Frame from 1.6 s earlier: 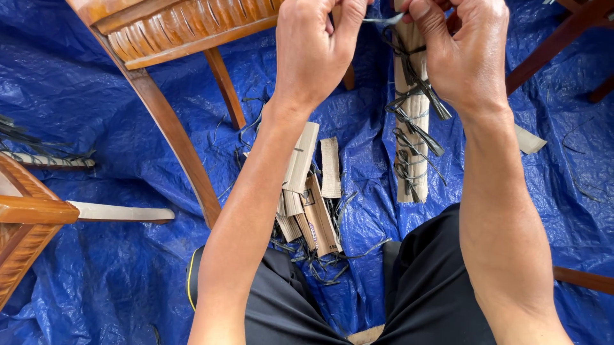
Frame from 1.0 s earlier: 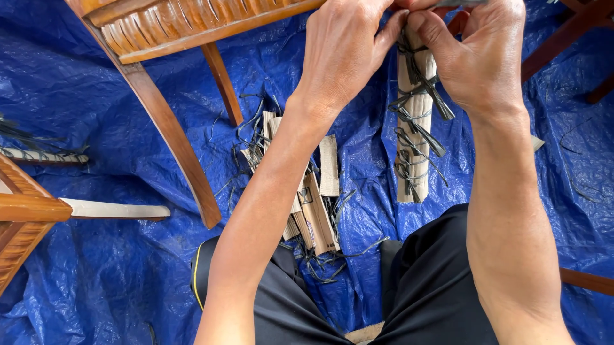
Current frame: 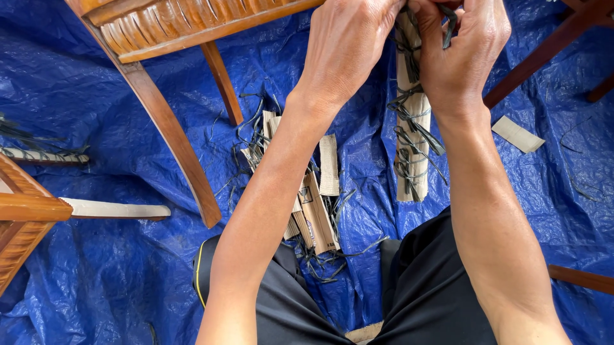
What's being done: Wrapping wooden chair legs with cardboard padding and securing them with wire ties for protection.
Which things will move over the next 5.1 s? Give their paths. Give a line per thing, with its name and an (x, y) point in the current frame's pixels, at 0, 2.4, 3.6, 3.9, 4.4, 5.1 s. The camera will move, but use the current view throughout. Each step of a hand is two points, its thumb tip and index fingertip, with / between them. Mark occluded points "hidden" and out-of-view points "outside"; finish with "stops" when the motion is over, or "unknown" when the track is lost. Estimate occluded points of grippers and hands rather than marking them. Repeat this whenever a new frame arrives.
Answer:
bundle of cardboard strips: (309, 196) (309, 196) (281, 179) (287, 195) (297, 190) (295, 191)
wide pale cardboard strip: (289, 154) (289, 154) (289, 154) (289, 154) (289, 154) (305, 155)
left hand: (399, 1)/outside (151, 174)/(101, 166) (279, 186)/(247, 173) (295, 208)/(265, 197) (300, 213)/(276, 204) (289, 187)/(264, 181)
right hand: (425, 6)/outside (381, 111)/(386, 112) (324, 163)/(333, 151) (258, 149)/(258, 128) (268, 184)/(278, 173) (310, 167)/(325, 161)

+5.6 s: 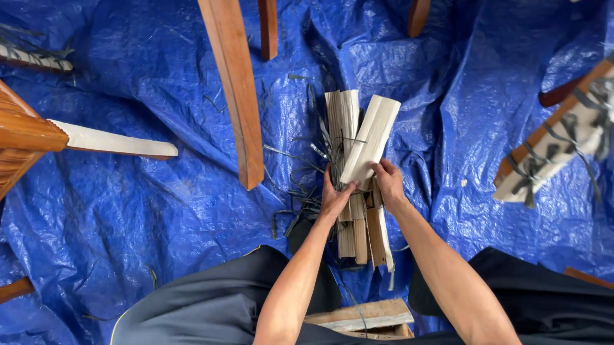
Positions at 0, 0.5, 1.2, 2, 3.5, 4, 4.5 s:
bundle of cardboard strips: (357, 187) (356, 202) (386, 223) (444, 232) (416, 210) (431, 222) (443, 233)
wide pale cardboard strip: (370, 142) (379, 165) (418, 191) (500, 211) (459, 184) (455, 173) (490, 186)
left hand: (357, 182)/(329, 161) (357, 201)/(329, 184) (391, 223)/(371, 200) (442, 230)/(427, 200) (429, 222)/(412, 197) (415, 208)/(406, 199) (437, 236)/(427, 237)
right hand: (373, 163)/(372, 158) (371, 190)/(377, 184) (396, 217)/(394, 207) (457, 226)/(446, 214) (435, 242)/(441, 242) (452, 237)/(471, 231) (445, 228)/(456, 231)

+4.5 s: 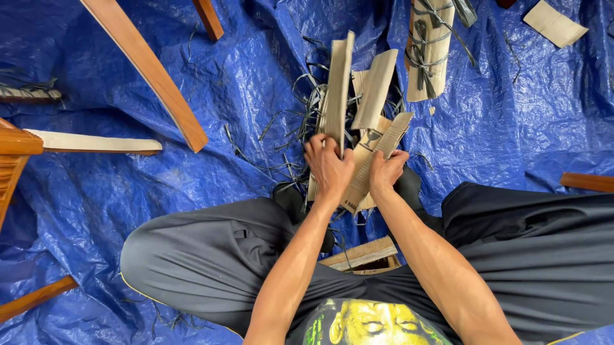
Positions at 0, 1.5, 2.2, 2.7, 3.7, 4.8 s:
bundle of cardboard strips: (369, 153) (384, 153) (384, 150) (404, 131) (416, 124) (392, 134)
wide pale cardboard strip: (374, 90) (352, 100) (386, 120) (418, 119) (427, 113) (398, 120)
short tan cardboard strip: hidden hidden hidden (370, 191) (372, 178) (277, 89)
left hand: (344, 150)/(335, 153) (333, 128)/(331, 122) (360, 155)/(360, 141) (356, 146)/(360, 143) (369, 191)/(365, 175) (274, 123)/(262, 102)
right hand: (379, 151)/(392, 152) (388, 146)/(395, 140) (401, 130)/(391, 127) (398, 127)/(404, 122) (413, 126)/(422, 120) (392, 138)/(399, 128)

